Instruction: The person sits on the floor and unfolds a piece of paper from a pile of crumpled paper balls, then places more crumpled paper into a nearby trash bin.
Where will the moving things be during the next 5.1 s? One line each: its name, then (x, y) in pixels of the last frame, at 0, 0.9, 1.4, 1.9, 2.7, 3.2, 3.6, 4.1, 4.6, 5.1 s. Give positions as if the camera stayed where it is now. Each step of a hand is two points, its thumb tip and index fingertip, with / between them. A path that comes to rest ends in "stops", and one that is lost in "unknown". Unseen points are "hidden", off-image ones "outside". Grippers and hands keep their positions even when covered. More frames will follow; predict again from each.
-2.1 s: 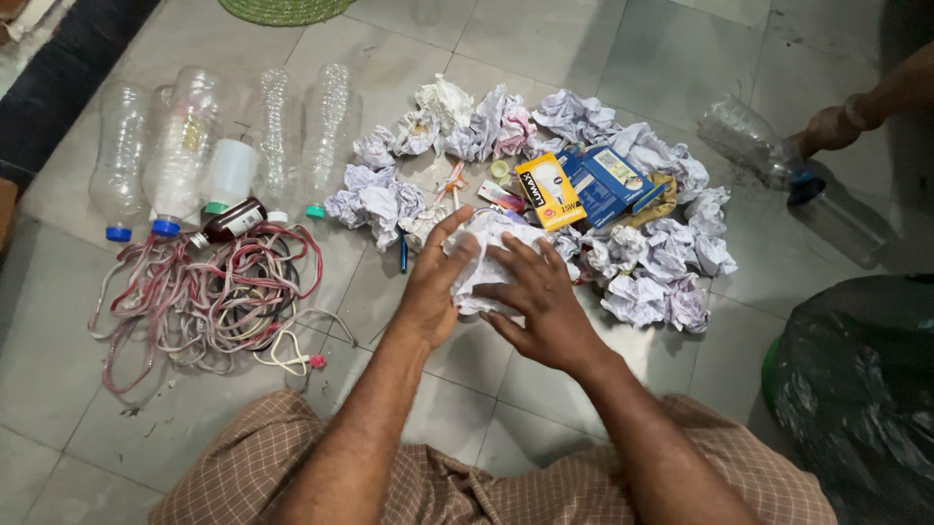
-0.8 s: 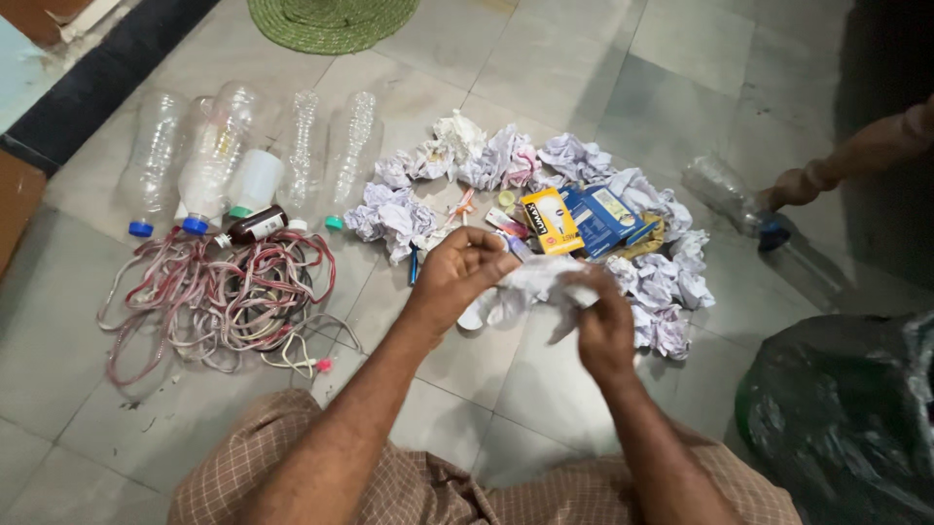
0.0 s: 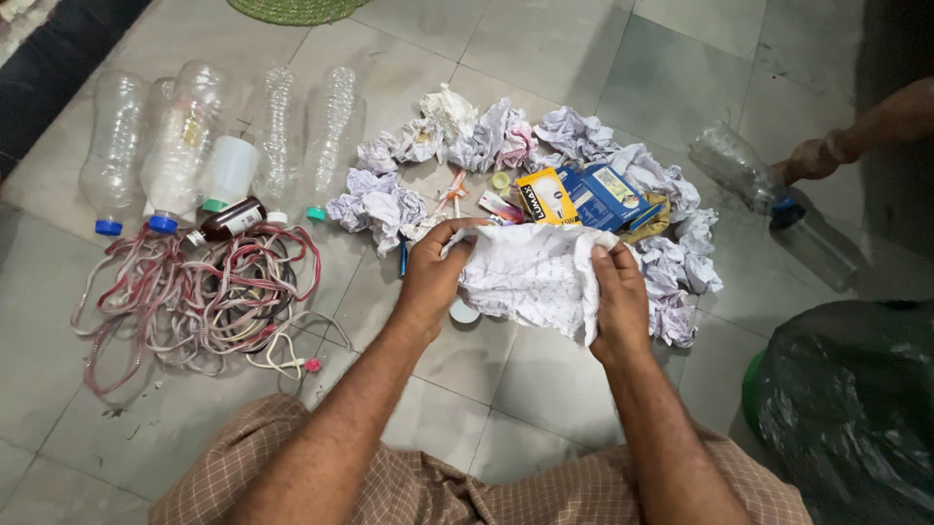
crumpled lavender-white written paper: (534, 277) (521, 273) (509, 274) (512, 315) hidden hidden hidden hidden hidden hidden
left hand: (476, 242)/(480, 226) (515, 303)/(521, 223) (495, 252)/(524, 251) (508, 287)/(537, 283) (523, 315)/(540, 300) (835, 408)/(791, 333) outside outside outside outside
right hand: (597, 251)/(591, 237) (517, 305)/(534, 244) (524, 290)/(521, 256) (516, 298)/(511, 267) (527, 324)/(530, 298) (792, 367)/(811, 369) outside outside (878, 426)/(866, 367) outside

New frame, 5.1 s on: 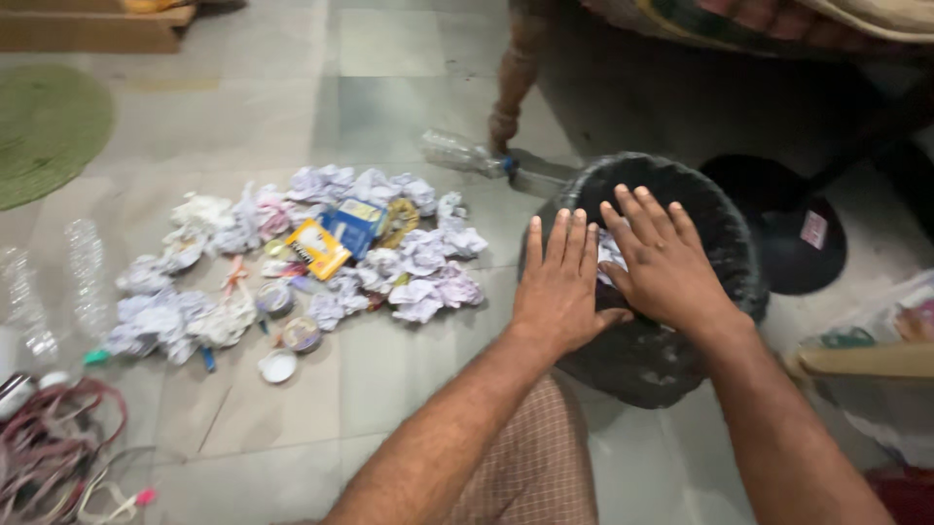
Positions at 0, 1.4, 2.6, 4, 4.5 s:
crumpled white paper sheet: (226, 319) (227, 327) (283, 326) (297, 343) (312, 364)
left hand: (629, 315)/(590, 225) (206, 354)/(203, 343) (289, 336)/(282, 326) (253, 328)/(255, 323) (264, 332)/(266, 330)
right hand: (605, 265)/(609, 208) (234, 347)/(226, 320) (304, 350)/(288, 338) (322, 330)/(307, 317) (311, 328)/(297, 297)

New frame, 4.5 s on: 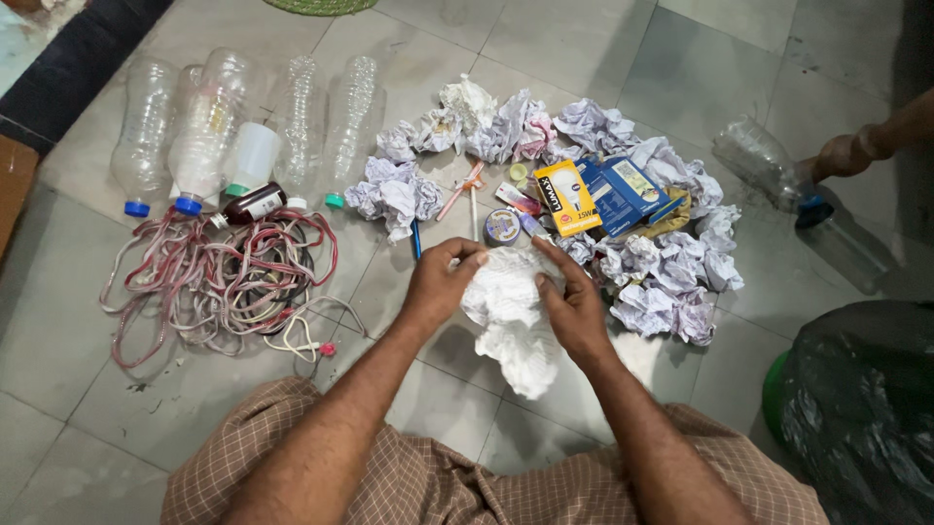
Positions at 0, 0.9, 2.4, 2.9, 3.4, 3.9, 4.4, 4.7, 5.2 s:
crumpled white paper sheet: (512, 314) (505, 321) (516, 299) (522, 300) (518, 289) (525, 309) (525, 296) (528, 287) (528, 299)
left hand: (486, 259)/(485, 256) (506, 271)/(494, 277) (503, 271)/(493, 272) (495, 267)/(491, 273) (479, 254)/(477, 250) (501, 270)/(498, 266) (503, 271)/(494, 277) (510, 285)/(498, 286) (484, 249)/(487, 253)
right hand: (535, 281)/(535, 241) (522, 287)/(524, 288) (554, 259)/(551, 247) (596, 241)/(575, 262) (585, 245)/(599, 223) (555, 255)/(554, 263) (556, 256)/(553, 259) (550, 259)/(543, 256) (588, 235)/(570, 245)

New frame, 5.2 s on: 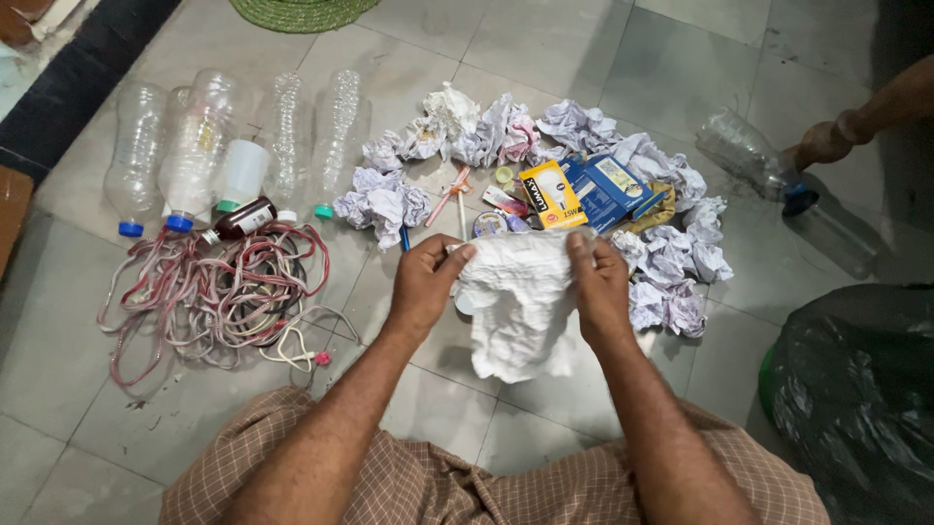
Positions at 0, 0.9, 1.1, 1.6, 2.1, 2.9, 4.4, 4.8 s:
crumpled white paper sheet: (518, 299) (515, 307) (508, 312) (516, 300) (509, 330) (523, 293) (519, 284) (510, 278)
left hand: (471, 251)/(475, 255) (496, 264)/(496, 269) (498, 261)/(496, 267) (520, 270)/(515, 263) (523, 265)/(510, 265) (494, 248)/(499, 237) (497, 244)/(500, 247) (466, 228)/(484, 239)
right hand: (574, 233)/(557, 243) (577, 242)/(579, 241) (562, 244)/(575, 235) (566, 240)/(563, 246) (543, 267)/(544, 261) (553, 250)/(548, 239) (550, 251)/(549, 254) (553, 258)/(557, 256)

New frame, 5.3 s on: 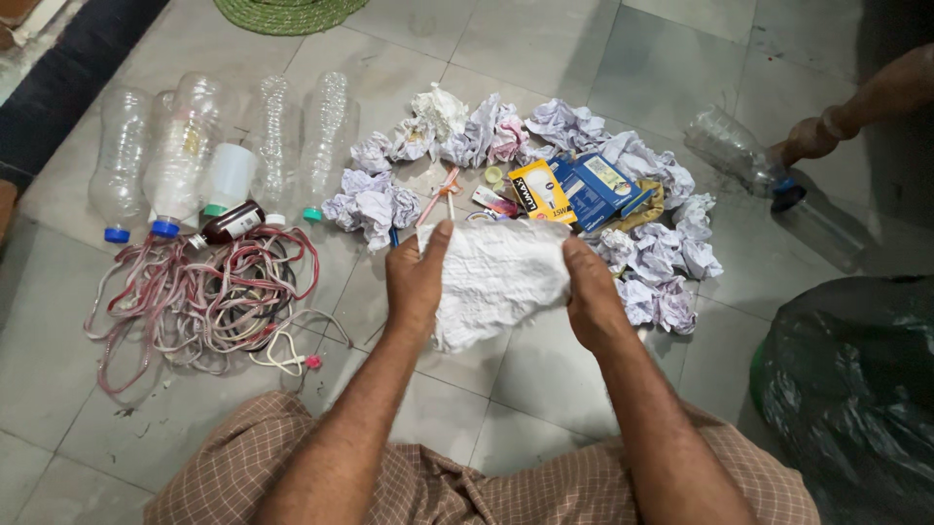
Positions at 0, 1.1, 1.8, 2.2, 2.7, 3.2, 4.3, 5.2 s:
crumpled white paper sheet: (496, 280) (528, 245) (510, 235) (523, 230) (537, 276) (499, 287) (502, 288) (494, 289)
left hand: (447, 224)/(457, 241) (514, 294)/(515, 278) (474, 246)/(446, 203) (447, 236)/(473, 206) (485, 262)/(476, 247) (468, 251)/(474, 252) (464, 245)/(464, 251) (479, 244)/(466, 258)
right hand: (571, 249)/(549, 242) (556, 239)/(556, 227) (572, 241)/(598, 204) (577, 249)/(578, 229) (601, 232)/(598, 227) (549, 249)/(551, 249) (554, 254)/(560, 249) (526, 276)/(527, 250)

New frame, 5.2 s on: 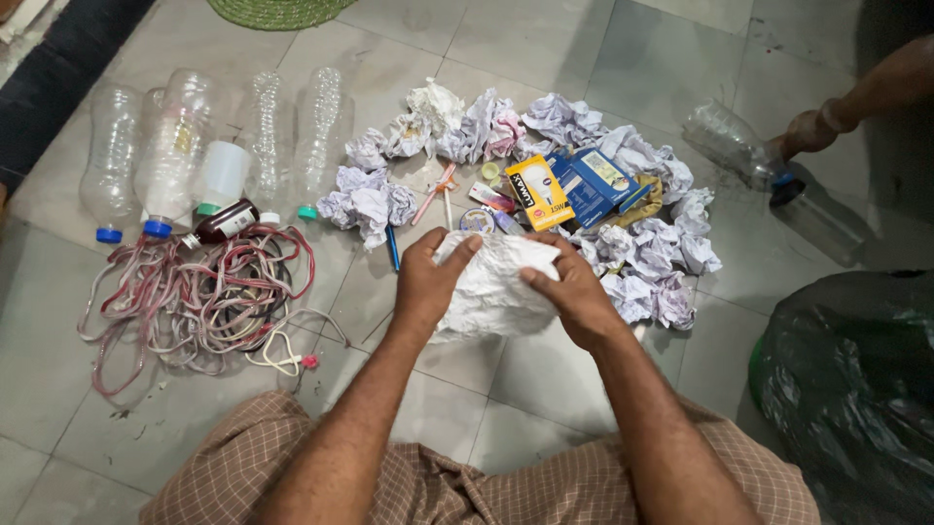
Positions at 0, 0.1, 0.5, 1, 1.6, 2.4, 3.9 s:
crumpled white paper sheet: (493, 286) (488, 284) (557, 302) (506, 272) (521, 254) (509, 286) (511, 305)
left hand: (478, 241)/(465, 255) (474, 239)/(467, 247) (508, 291)/(505, 273) (477, 249)/(480, 247) (491, 279)/(495, 250) (466, 258)/(459, 193) (478, 249)/(483, 236)
right hand: (526, 273)/(527, 246) (517, 271)/(514, 258) (572, 236)/(568, 224) (546, 254)/(547, 234) (544, 244)/(539, 244) (529, 279)/(524, 268) (550, 253)/(545, 248)

